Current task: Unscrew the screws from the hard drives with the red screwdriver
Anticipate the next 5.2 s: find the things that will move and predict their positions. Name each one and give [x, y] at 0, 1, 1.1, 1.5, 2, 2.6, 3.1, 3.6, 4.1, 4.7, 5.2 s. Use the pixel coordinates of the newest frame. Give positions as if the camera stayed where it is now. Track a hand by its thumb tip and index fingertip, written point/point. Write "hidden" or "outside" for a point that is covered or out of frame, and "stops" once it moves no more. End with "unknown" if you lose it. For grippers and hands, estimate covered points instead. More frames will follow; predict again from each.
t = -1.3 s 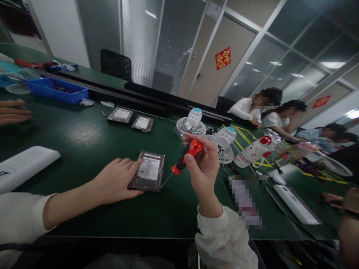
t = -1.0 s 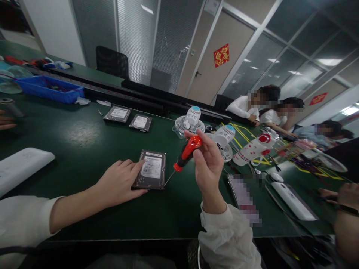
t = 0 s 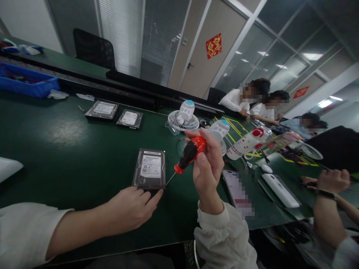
right hand: [199, 153]/[200, 129] [200, 154]/[203, 134] [195, 153]/[203, 131] [195, 154]/[201, 133] [189, 155]/[204, 133] [188, 155]/[206, 129] [189, 158]/[205, 135] [195, 153]/[201, 132] [194, 155]/[203, 135] [196, 157]/[200, 132] [189, 157]/[204, 135]

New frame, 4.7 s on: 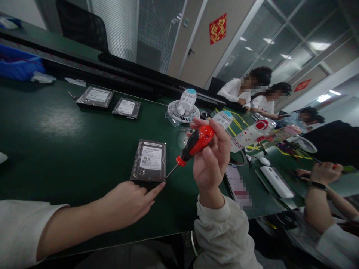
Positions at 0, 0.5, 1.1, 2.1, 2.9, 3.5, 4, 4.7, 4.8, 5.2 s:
right hand: [203, 149]/[209, 121] [195, 149]/[213, 124] [206, 149]/[212, 118] [197, 148]/[218, 129] [192, 147]/[220, 125] [199, 148]/[217, 123] [190, 145]/[215, 127] [196, 145]/[216, 124] [191, 147]/[216, 124] [197, 148]/[216, 127]

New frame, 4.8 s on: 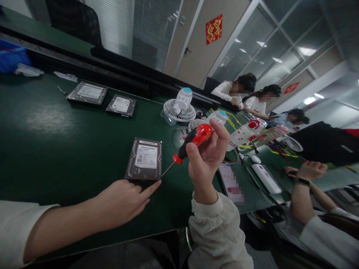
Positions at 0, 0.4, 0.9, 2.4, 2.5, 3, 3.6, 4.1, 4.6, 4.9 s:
right hand: [187, 145]/[211, 123] [192, 146]/[211, 125] [192, 146]/[212, 127] [196, 146]/[210, 124] [204, 146]/[210, 124] [207, 147]/[207, 123] [193, 146]/[216, 126] [193, 146]/[211, 125] [202, 146]/[209, 122] [200, 147]/[212, 126]

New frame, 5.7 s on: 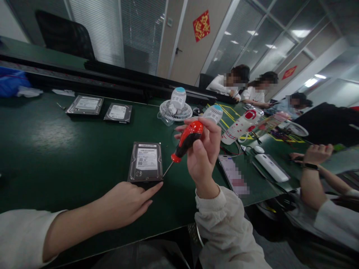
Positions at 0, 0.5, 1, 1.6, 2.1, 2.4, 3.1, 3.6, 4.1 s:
right hand: [194, 143]/[200, 122] [195, 141]/[195, 119] [189, 142]/[201, 124] [188, 142]/[200, 121] [184, 145]/[204, 124] [187, 143]/[200, 122] [194, 142]/[196, 117] [193, 142]/[196, 117] [191, 141]/[200, 121]

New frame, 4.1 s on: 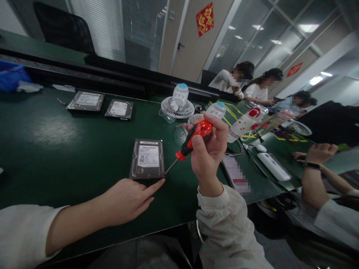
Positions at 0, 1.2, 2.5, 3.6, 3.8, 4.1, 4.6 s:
right hand: [195, 138]/[205, 117] [191, 140]/[201, 114] [200, 139]/[203, 112] [197, 140]/[206, 114] [192, 138]/[204, 111] [196, 137]/[200, 111] [192, 141]/[205, 116]

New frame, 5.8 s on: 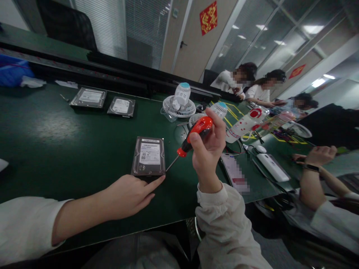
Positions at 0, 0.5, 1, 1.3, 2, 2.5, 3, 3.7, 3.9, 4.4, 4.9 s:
red and black screwdriver: [188, 143] [196, 141] [219, 143] [211, 164] [191, 167] [190, 175] stops
small screw: hidden hidden hidden hidden hidden hidden hidden [163, 174] [157, 173] [144, 173] [134, 173]
left hand: [151, 192]/[164, 176] [151, 193]/[165, 176] [150, 193]/[164, 176] [151, 193]/[165, 177] [150, 193]/[165, 177] [150, 193]/[165, 177] [151, 193]/[165, 177] [153, 181]/[156, 181] [152, 181]/[159, 179] [146, 185]/[151, 186] [130, 174]/[133, 176]
right hand: [190, 134]/[206, 111] [209, 127]/[219, 107] [235, 139]/[253, 134] [208, 170]/[220, 183] [188, 175]/[189, 177] [195, 145]/[195, 147] unknown

